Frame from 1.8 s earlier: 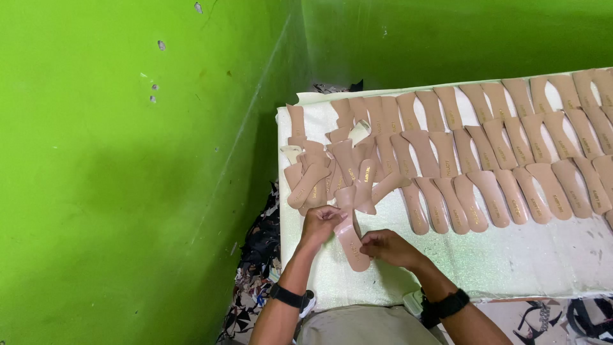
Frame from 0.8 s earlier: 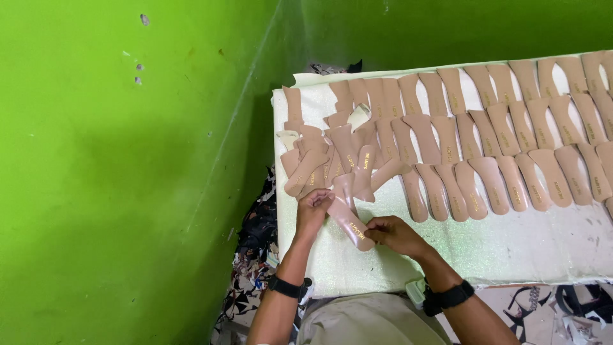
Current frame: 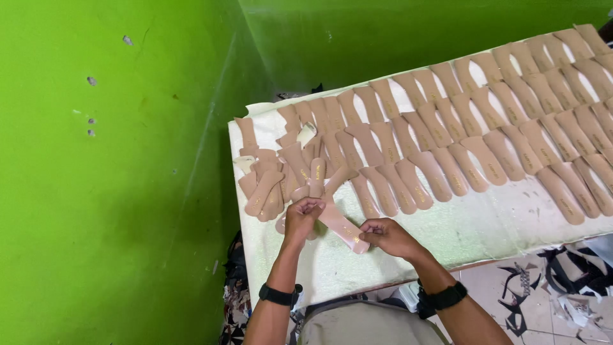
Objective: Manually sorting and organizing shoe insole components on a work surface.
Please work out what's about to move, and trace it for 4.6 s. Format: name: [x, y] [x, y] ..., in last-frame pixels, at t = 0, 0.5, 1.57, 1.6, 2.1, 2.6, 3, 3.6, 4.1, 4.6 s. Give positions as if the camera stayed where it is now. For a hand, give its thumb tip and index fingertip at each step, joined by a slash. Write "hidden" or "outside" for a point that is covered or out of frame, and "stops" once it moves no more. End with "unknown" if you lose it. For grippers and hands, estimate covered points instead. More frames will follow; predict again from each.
tan insole with gold lettering: [342, 228] [404, 238] [503, 222] [503, 222] [520, 212] [517, 216] [518, 213] [538, 207] [528, 200] [528, 200]
left hand: [322, 207]/[322, 201] [398, 222]/[380, 191] [517, 198]/[509, 180] [518, 196]/[510, 180] [520, 184]/[515, 182] [523, 185]/[521, 182] [527, 184]/[522, 181] [562, 177]/[561, 163] [571, 184]/[569, 167] [566, 185]/[569, 165]
right hand: [360, 237]/[360, 239] [438, 260]/[435, 261] [540, 247]/[536, 247] [543, 245]/[539, 245] [573, 225]/[569, 222] [582, 229]/[576, 224] [587, 230]/[578, 226] [612, 230]/[605, 224] outside/[603, 229] outside/[608, 231]

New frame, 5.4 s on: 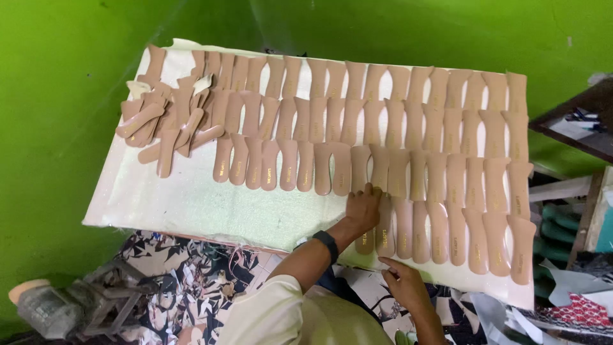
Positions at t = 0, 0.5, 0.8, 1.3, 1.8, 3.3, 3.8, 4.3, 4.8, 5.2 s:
tan insole with gold lettering: [190, 128] [190, 128] [190, 128] [190, 128] [190, 128] [191, 115] [176, 119] [173, 104] [188, 110] [171, 120]
tan insole with gold lettering: [167, 152] [167, 152] [167, 152] [167, 152] [167, 152] [179, 147] [164, 149] [160, 100] [173, 124] [166, 127]
left hand: [371, 211]/[376, 193] [313, 197]/[312, 185] [213, 194]/[211, 185] [131, 180]/[132, 175] [117, 139]/[121, 136] [146, 133]/[148, 128] [147, 119]/[153, 115] [131, 105]/[127, 93] [141, 111]/[141, 103] [138, 103]/[140, 98]
right hand: [383, 272]/[381, 257] [395, 271]/[395, 255] [377, 244]/[378, 240] [210, 185]/[215, 178] [187, 141]/[190, 139] [180, 118]/[183, 114] [164, 112]/[164, 109] [154, 100]/[161, 91] [174, 103]/[177, 104] [156, 108]/[159, 107]

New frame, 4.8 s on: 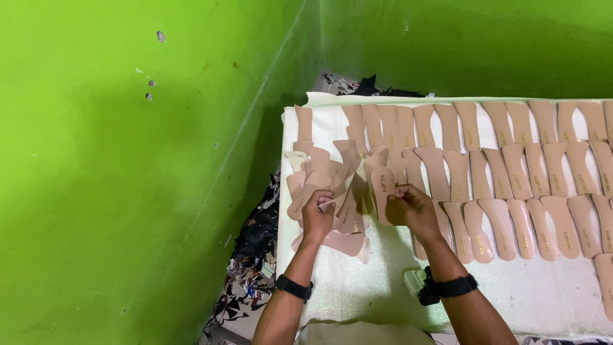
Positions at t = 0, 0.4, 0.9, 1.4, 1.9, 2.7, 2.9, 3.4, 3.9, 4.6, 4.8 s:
tan insole with gold lettering: [385, 195] [369, 210] [381, 209] [387, 219] [383, 225] [409, 280] [432, 291] outside [538, 339] [552, 293] [551, 290]
left hand: [333, 203]/[330, 194] [345, 201]/[343, 193] [346, 212]/[345, 202] [367, 225]/[367, 216] [365, 241]/[365, 232] [405, 283]/[403, 272] [438, 295]/[436, 283] outside outside [607, 288]/[605, 269] [606, 286]/[606, 267]
right hand: [393, 197]/[393, 196] [376, 207]/[373, 203] [390, 206]/[388, 204] [397, 218]/[398, 209] [392, 238]/[389, 233] [457, 315]/[457, 312] [488, 333]/[487, 329] outside outside outside outside

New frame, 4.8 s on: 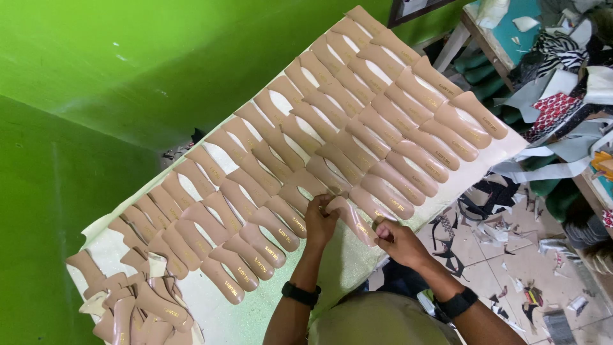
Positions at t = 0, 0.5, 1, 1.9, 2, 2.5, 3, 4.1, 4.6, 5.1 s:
tan insole with gold lettering: [351, 219] [356, 217] [359, 215] [364, 217] [364, 217] [366, 218] [365, 216] [354, 210] stops
left hand: [338, 209]/[329, 196] [335, 205]/[332, 198] [339, 201]/[337, 194] [341, 202]/[339, 195] [341, 202]/[339, 196] [343, 202]/[340, 197] [341, 203]/[338, 196] [349, 234]/[346, 222] [301, 260]/[298, 251] outside
right hand: [376, 240]/[379, 235] [381, 234]/[388, 230] [386, 239]/[382, 233] [391, 241]/[383, 226] [392, 243]/[383, 226] [394, 245]/[387, 227] [391, 247]/[381, 226] [382, 256]/[376, 236] [388, 254]/[378, 227] [384, 240]/[374, 230]

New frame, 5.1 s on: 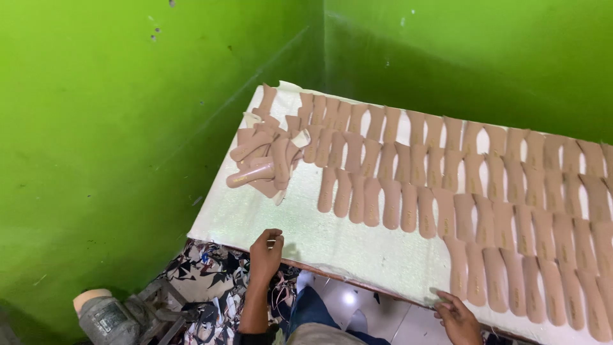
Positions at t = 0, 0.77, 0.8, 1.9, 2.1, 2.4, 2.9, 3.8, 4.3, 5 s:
tan insole with gold lettering: [281, 161] [281, 161] [281, 161] [280, 158] [278, 159] [277, 159] [277, 160] [312, 189] [378, 236] [430, 279]
tan insole with gold lettering: [251, 174] [251, 174] [251, 174] [251, 177] [251, 178] [252, 179] [251, 178] [265, 175] stops
left hand: [280, 237]/[279, 232] [205, 198]/[207, 194] [206, 197]/[207, 192] [232, 186]/[229, 170] [232, 187]/[229, 172] [232, 188]/[229, 173] [232, 184]/[229, 173] [229, 177]/[227, 168] [349, 220]/[354, 216] [429, 261]/[424, 263]
right hand: [440, 305]/[439, 291] [294, 192]/[291, 187] [290, 191]/[288, 186] [276, 182]/[289, 170] [276, 183]/[290, 171] [275, 184]/[289, 173] [275, 183]/[290, 172] [315, 209]/[319, 210] [386, 259]/[386, 259] [436, 299]/[434, 299]

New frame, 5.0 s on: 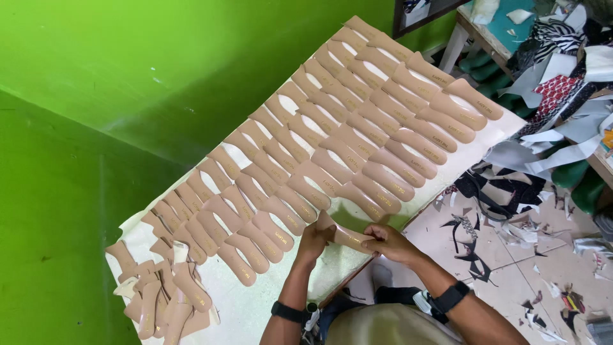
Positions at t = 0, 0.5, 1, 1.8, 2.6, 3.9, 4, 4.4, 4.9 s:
tan insole with gold lettering: [346, 236] [346, 231] [348, 222] stops
left hand: [332, 226]/[333, 229] [334, 219]/[334, 222] [328, 215]/[326, 210] [326, 208]/[322, 206] [329, 209]/[325, 206] [330, 209]/[322, 208] [329, 210]/[321, 209] [330, 210]/[323, 210] [311, 226]/[310, 224]
right hand: [363, 243]/[364, 243] [363, 241]/[367, 241] [373, 235]/[372, 235] [369, 236]/[372, 233] [373, 235]/[375, 234] [373, 237]/[373, 234] [373, 236]/[373, 234] [375, 234]/[375, 234] [370, 234]/[369, 231]

